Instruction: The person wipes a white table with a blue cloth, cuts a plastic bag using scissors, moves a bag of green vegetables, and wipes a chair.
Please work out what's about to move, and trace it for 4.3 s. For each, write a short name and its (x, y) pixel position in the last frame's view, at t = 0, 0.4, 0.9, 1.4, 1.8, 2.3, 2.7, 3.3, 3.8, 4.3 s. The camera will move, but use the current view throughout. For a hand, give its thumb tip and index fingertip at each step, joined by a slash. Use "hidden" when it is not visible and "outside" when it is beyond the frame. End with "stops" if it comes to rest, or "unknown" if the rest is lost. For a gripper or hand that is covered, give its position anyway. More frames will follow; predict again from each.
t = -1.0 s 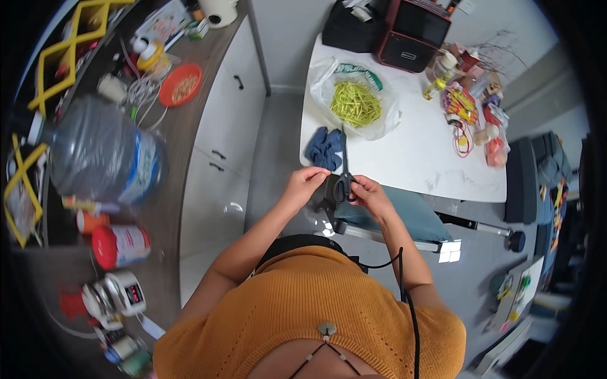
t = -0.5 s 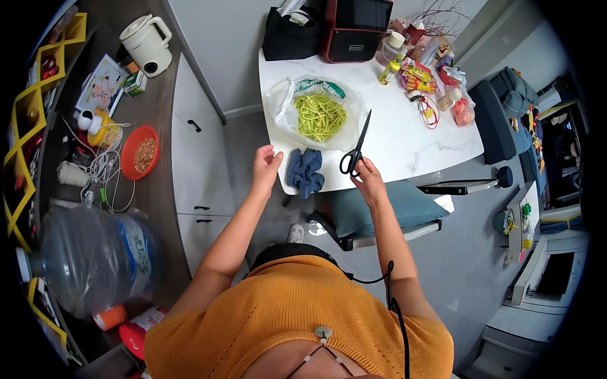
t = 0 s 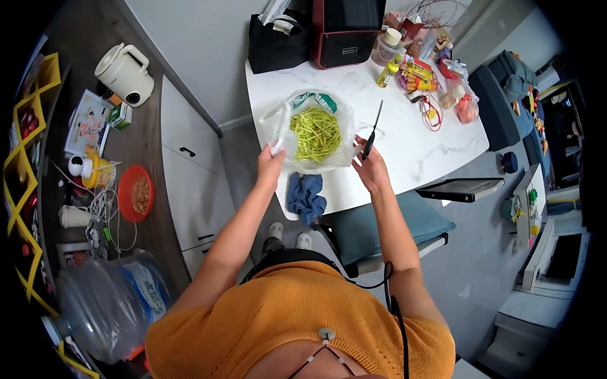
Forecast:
black scissors: (372, 136) (354, 137) (350, 151) (357, 168) (315, 199) (313, 205) (352, 177) (305, 104) (295, 168) (306, 228)
white plastic bag of green vegetables: (311, 132) (308, 122) (312, 125) (291, 126) (230, 131) (220, 143) (217, 146) (214, 169) (219, 176) (222, 185)
blue cloth: (305, 197) (305, 197) (305, 197) (305, 197) (304, 190) (305, 189) (360, 165) (305, 87) (278, 147) (296, 208)
left hand: (286, 151)/(282, 141) (296, 140)/(298, 132) (313, 144)/(314, 135) (275, 112)/(278, 105) (207, 119)/(210, 107) (198, 134)/(202, 123) (197, 149)/(198, 138) (200, 178)/(199, 171) (204, 183)/(203, 176) (204, 186)/(205, 177)
right hand: (366, 146)/(360, 140) (347, 142)/(341, 144) (342, 157)/(334, 162) (359, 180)/(353, 180) (316, 203)/(311, 200) (320, 199)/(320, 197) (360, 177)/(358, 174) (315, 103)/(311, 102) (301, 163)/(296, 162) (318, 220)/(315, 223)

